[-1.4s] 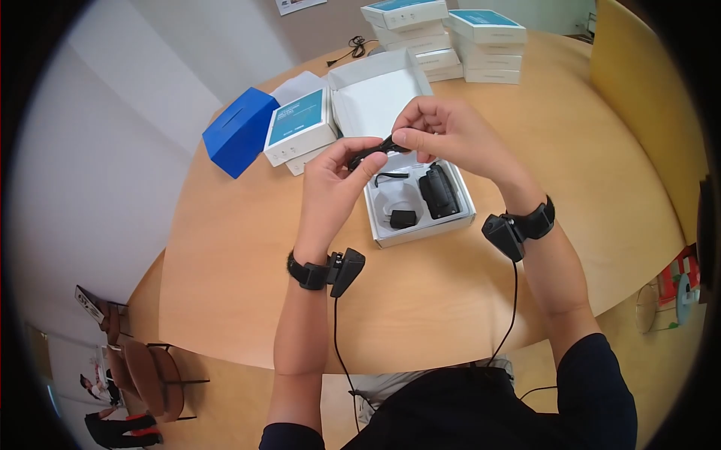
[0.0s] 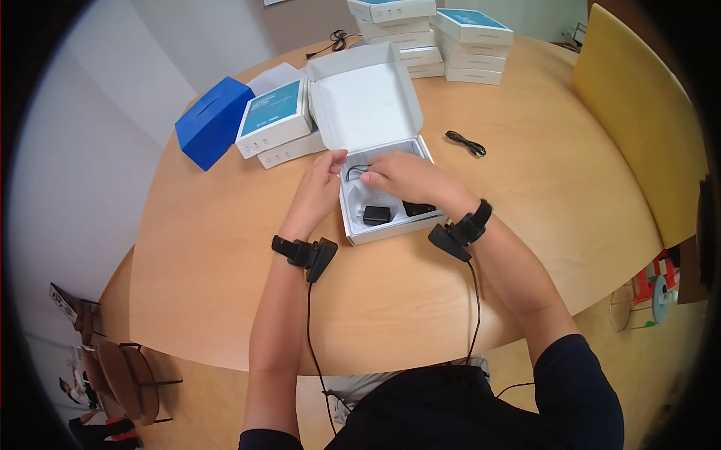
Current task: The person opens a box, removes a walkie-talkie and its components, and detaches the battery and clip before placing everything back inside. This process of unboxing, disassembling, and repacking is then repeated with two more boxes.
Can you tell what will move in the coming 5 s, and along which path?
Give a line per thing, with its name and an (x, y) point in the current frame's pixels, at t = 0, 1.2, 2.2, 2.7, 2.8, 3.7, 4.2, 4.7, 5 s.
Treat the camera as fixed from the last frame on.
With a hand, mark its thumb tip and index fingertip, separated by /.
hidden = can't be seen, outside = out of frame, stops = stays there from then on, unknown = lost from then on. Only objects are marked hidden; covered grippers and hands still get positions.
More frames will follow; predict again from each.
coiled black USB cable: (465, 143) (465, 143) (465, 143) (465, 143) (465, 143) (465, 143) (465, 122) (380, 149) (382, 140)
black wrist strap: (357, 169) (443, 152) (443, 152) (443, 152) (443, 152) (443, 152) (443, 152) hidden hidden
slim white packet: hidden (353, 175) (353, 175) (359, 160) (363, 148) (446, 165) stops
right hand: (367, 180)/(375, 179) (365, 183)/(371, 179) (383, 154)/(391, 158) (368, 158)/(377, 166) (378, 132)/(377, 144) (463, 135)/(467, 133) (468, 127)/(470, 124) (390, 148)/(385, 142) (392, 144)/(387, 138)

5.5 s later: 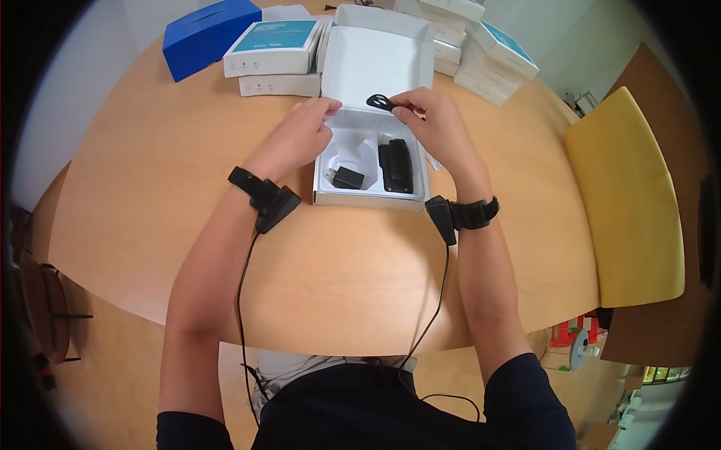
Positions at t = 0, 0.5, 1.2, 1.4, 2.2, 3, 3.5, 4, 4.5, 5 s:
coiled black USB cable: (389, 105) (367, 126) stops
black wrist strap: hidden hidden (444, 146) (452, 126) (337, 137) stops
slim white packet: (433, 160) (433, 160) (433, 160) (433, 160) (433, 160) (463, 103) (374, 114) (362, 122) (376, 128) (378, 129)
left hand: (320, 126)/(334, 105) (320, 126)/(335, 107) (332, 114)/(353, 106) (326, 118)/(350, 108) (327, 121)/(349, 98) (328, 122)/(351, 105) (326, 121)/(349, 102) (340, 126)/(352, 108) (321, 121)/(310, 106) (341, 126)/(327, 106)
right hand: (398, 110)/(394, 102) (393, 117)/(387, 109) (439, 143)/(448, 143) (451, 125)/(455, 128) (429, 97)/(434, 102) (461, 97)/(463, 99) (391, 113)/(387, 105) (383, 117)/(385, 127) (408, 135)/(408, 132) (438, 120)/(426, 118)

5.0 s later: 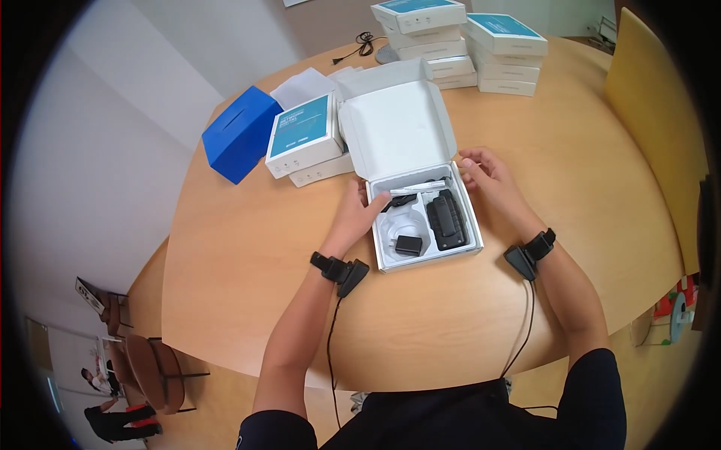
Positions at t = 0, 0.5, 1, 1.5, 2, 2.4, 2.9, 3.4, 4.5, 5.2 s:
left hand: (387, 196)/(370, 177) (361, 169)/(364, 161) (365, 181)/(367, 165) (374, 200)/(365, 173) (372, 209)/(363, 186) (372, 207)/(364, 188) (359, 170)/(369, 169) (375, 195)/(373, 176) (374, 199)/(365, 172) (374, 201)/(366, 173)
right hand: (466, 160)/(458, 158) (460, 144)/(443, 157) (459, 157)/(444, 155) (462, 177)/(448, 158) (464, 184)/(452, 161) (462, 179)/(452, 160) (463, 172)/(450, 160) (459, 177)/(450, 159) (466, 170)/(452, 163) (465, 171)/(451, 162)

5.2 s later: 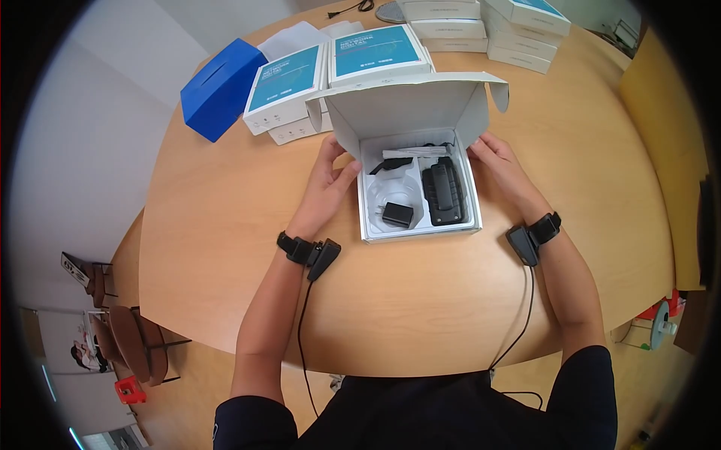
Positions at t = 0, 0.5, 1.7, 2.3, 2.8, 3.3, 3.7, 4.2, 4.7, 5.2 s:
white and teal cardboard box: (417, 184) (418, 184) (416, 182) (439, 168) (418, 149) (417, 152) (417, 151) (419, 156) stops
left hand: (360, 164)/(353, 131) (357, 171)/(347, 140) (363, 180)/(365, 154) (410, 203)/(401, 148) (393, 167)/(365, 120) (390, 166)/(353, 117) (392, 166)/(358, 117) (395, 179)/(364, 123) (397, 176)/(364, 119) (345, 159)/(368, 110)
right hand: (471, 138)/(455, 127) (474, 133)/(456, 129) (448, 140)/(445, 117) (477, 111)/(452, 136) (480, 150)/(473, 93) (490, 150)/(477, 92) (506, 104)/(483, 92) (509, 97)/(491, 102) (502, 135)/(484, 106) (463, 173)/(458, 121)

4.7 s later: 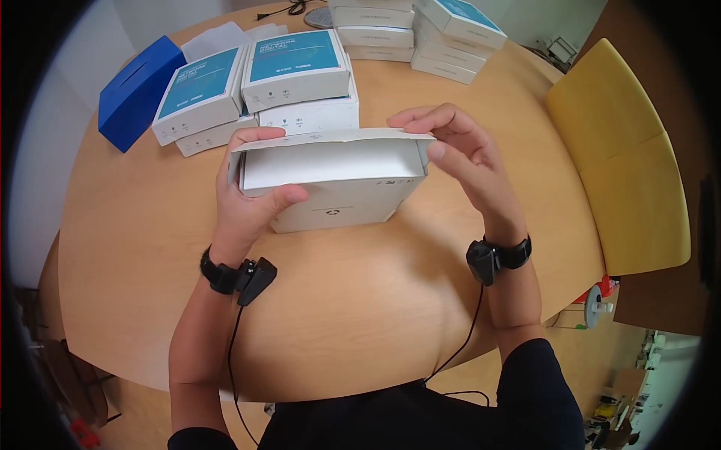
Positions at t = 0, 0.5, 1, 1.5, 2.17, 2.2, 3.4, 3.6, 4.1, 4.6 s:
white and teal cardboard box: (333, 179) (331, 177) (333, 176) (333, 175) (332, 174) (332, 174) (337, 121) (332, 104) (424, 109) (483, 129)
left hand: (311, 196)/(277, 133) (256, 181)/(282, 122) (233, 128)/(288, 125) (229, 124)/(280, 120) (237, 129)/(267, 120) (236, 129)/(266, 120) (259, 133)/(291, 135) (271, 142)/(272, 111) (282, 175)/(275, 146) (249, 181)/(251, 165)
right hand: (426, 152)/(409, 122) (381, 190)/(378, 136) (381, 185)/(376, 131) (384, 177)/(378, 124) (384, 175)/(378, 122) (384, 176)/(378, 122) (404, 174)/(401, 129) (405, 157)/(418, 81) (471, 124)/(450, 129) (514, 135)/(503, 143)

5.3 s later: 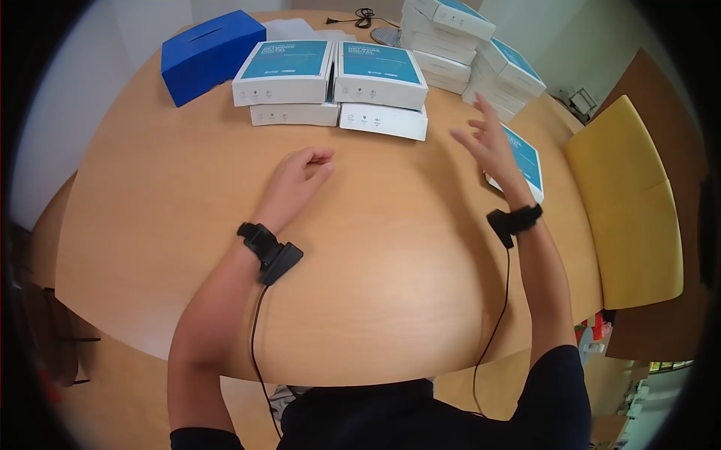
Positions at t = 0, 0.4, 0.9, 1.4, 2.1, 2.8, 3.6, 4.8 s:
white and teal cardboard box: (380, 73) (378, 75) (380, 80) (414, 122) (394, 186) (402, 188) (416, 185) (401, 178)
left hand: (328, 167)/(327, 156) (328, 168)/(327, 157) (329, 168)/(328, 157) (333, 168)/(325, 148) (334, 180)/(341, 139) (340, 249)/(376, 161) (368, 156)/(375, 154) (356, 148)/(352, 104)
right hand: (454, 130)/(476, 98) (389, 115)/(404, 73) (399, 118)/(409, 85) (447, 171)/(456, 133) (430, 250)/(434, 203) (452, 181)/(441, 177) (462, 178)/(442, 180) (442, 193)/(442, 166)

